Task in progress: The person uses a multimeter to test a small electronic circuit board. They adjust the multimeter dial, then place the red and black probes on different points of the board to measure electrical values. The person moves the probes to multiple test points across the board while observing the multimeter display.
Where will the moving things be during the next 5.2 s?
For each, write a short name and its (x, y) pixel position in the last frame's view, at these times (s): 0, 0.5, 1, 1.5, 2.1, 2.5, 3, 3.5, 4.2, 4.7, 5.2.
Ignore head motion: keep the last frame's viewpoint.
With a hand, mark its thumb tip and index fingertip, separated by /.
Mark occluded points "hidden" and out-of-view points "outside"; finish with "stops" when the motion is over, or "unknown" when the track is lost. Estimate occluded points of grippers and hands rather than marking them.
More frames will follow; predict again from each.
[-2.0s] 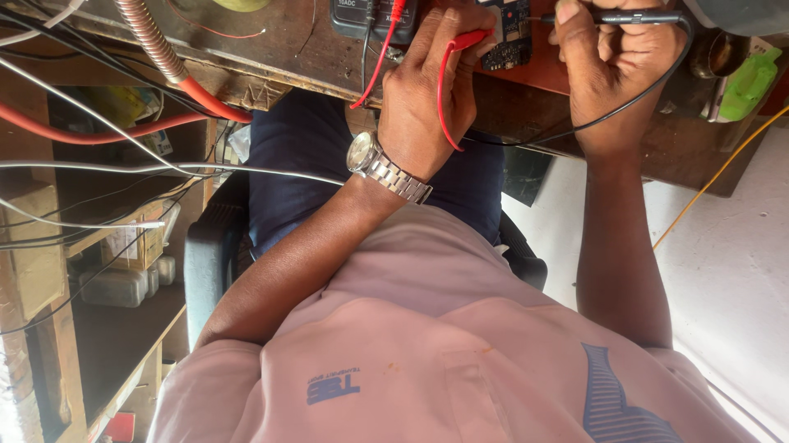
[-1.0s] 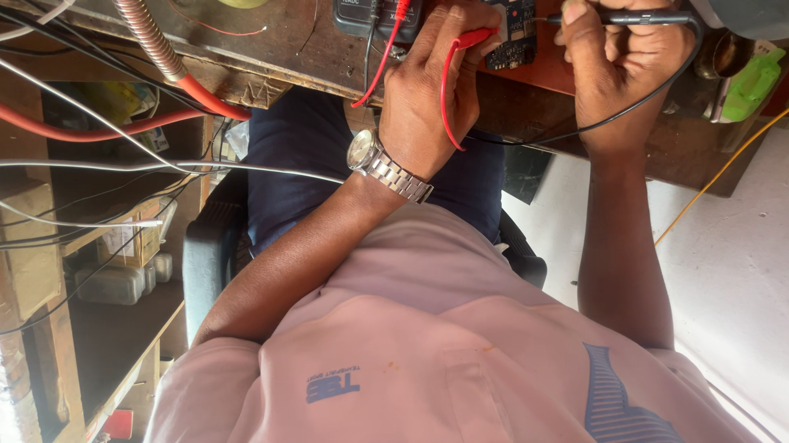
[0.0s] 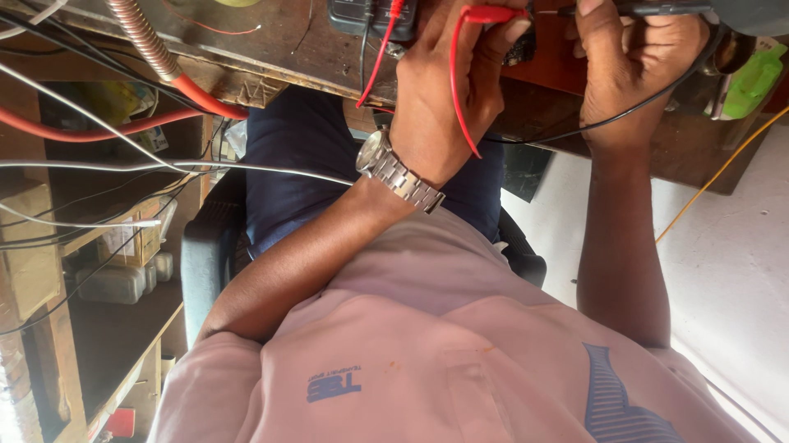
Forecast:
red test probe: (493, 15) (489, 28) (507, 23) (528, 17) (499, 40) (497, 38) (488, 44) (485, 31) hidden hidden hidden
black test probe: (631, 9) (623, 15) (613, 31) (604, 46) (596, 59) (582, 63) (587, 58) (623, 41) hidden hidden hidden
left hand: (512, 22)/(508, 0) (506, 30)/(503, 7) (503, 15)/(488, 2) outside/(514, 19) (510, 57)/(515, 46) (507, 53)/(514, 42) (503, 59)/(498, 69) (503, 47)/(504, 29) (489, 17)/(486, 4) (491, 19)/(496, 11) (482, 20)/(489, 12)
right hand: outside/(590, 10) outside/(574, 24) outside/(584, 34) (561, 27)/(577, 17) (541, 75)/(565, 56) (538, 57)/(565, 64) (514, 84)/(569, 43) (587, 16)/(593, 33) outside/(594, 15) outside/(604, 7) (590, 15)/(628, 12)

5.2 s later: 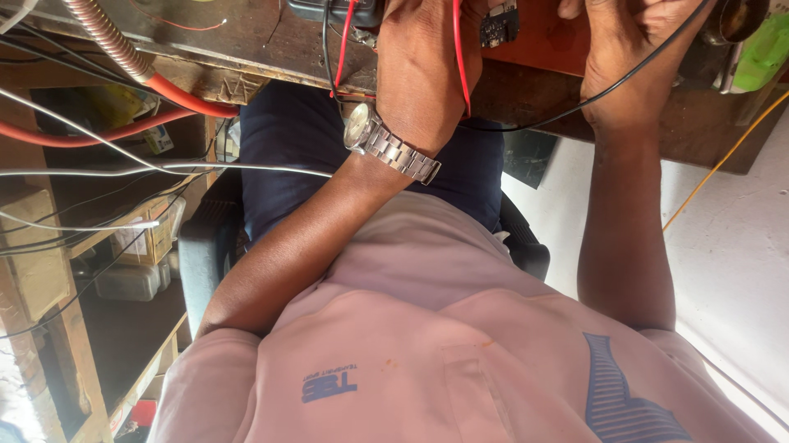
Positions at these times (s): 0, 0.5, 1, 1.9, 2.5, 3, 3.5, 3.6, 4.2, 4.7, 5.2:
right hand: outside outside outside outside outside outside outside/(603, 8) outside/(600, 15) outside/(605, 6) stops

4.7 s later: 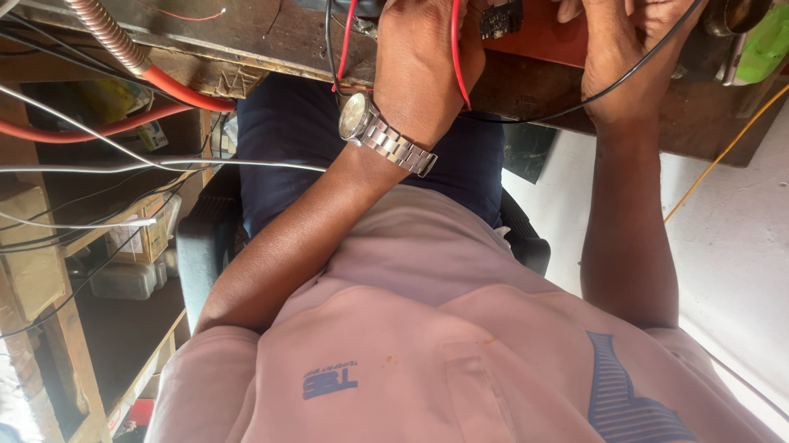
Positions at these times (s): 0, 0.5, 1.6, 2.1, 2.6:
left hand: (468, 4)/outside (466, 9)/outside (463, 15)/outside (455, 15)/outside (450, 25)/outside
right hand: outside outside/(613, 1) outside outside/(612, 2) outside/(605, 14)

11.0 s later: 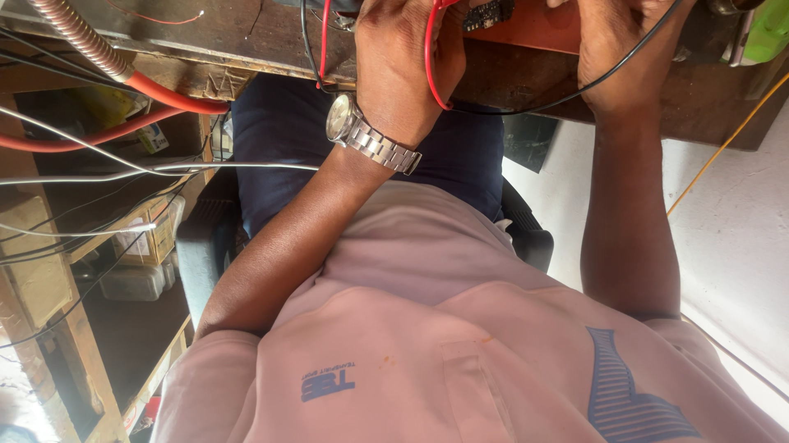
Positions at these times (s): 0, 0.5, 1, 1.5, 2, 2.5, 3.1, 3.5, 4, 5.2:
red test probe: hidden hidden (454, 1) outside outside (483, 0) (486, 16) outside outside (294, 3)
black digital multimeter: (317, 2) (317, 2) (317, 2) (317, 2) (317, 2) (317, 2) (317, 2) (317, 2) outside outside
right hand: outside/(571, 0) outside outside outside outside outside outside (459, 12)/outside (424, 23)/outside outside

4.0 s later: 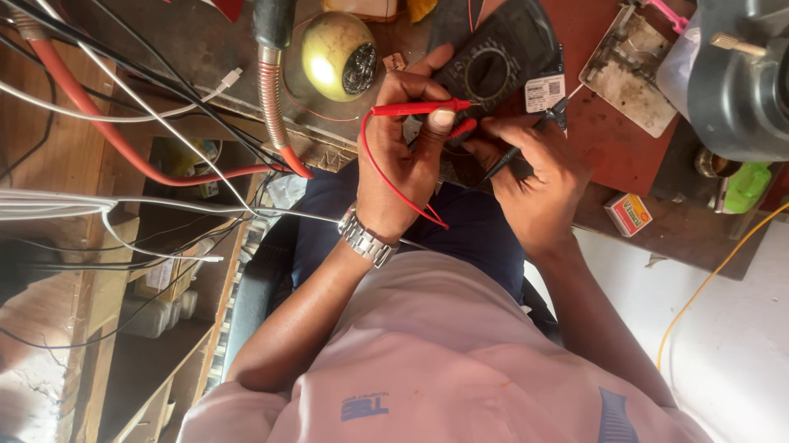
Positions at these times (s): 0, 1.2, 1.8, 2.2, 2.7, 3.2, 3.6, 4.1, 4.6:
red test probe: (419, 108) (408, 125) (389, 25) (403, 59) (422, 104) (442, 150) (483, 166) (480, 185) (483, 170)
black test probe: (530, 135) (570, 98) (580, 108) (543, 93) (548, 106) (638, 137) (579, 149) (585, 145) hidden
black digital multimeter: (491, 69) (510, 47) (525, 45) (494, 39) (468, 42) (472, 79) stops
small circuit board with white label: (545, 94) (545, 94) (545, 94) (545, 94) (545, 94) (545, 94) (539, 99) (529, 106) (529, 109)
left hand: (452, 107)/(437, 104) (443, 126)/(432, 116) (429, 32)/(431, 27) (430, 4)/(445, 24) (426, 11)/(434, 23) (475, 145)/(460, 134) (499, 165)/(493, 150) (492, 174)/(497, 155) (495, 160)/(500, 143)
right hand: (480, 145)/(492, 124) (489, 118)/(556, 45) (471, 115)/(550, 80) (434, 101)/(517, 72) (473, 103)/(520, 82) (602, 130)/(611, 102) (532, 147)/(551, 128) (558, 139)/(551, 125) (713, 151)/(727, 145)

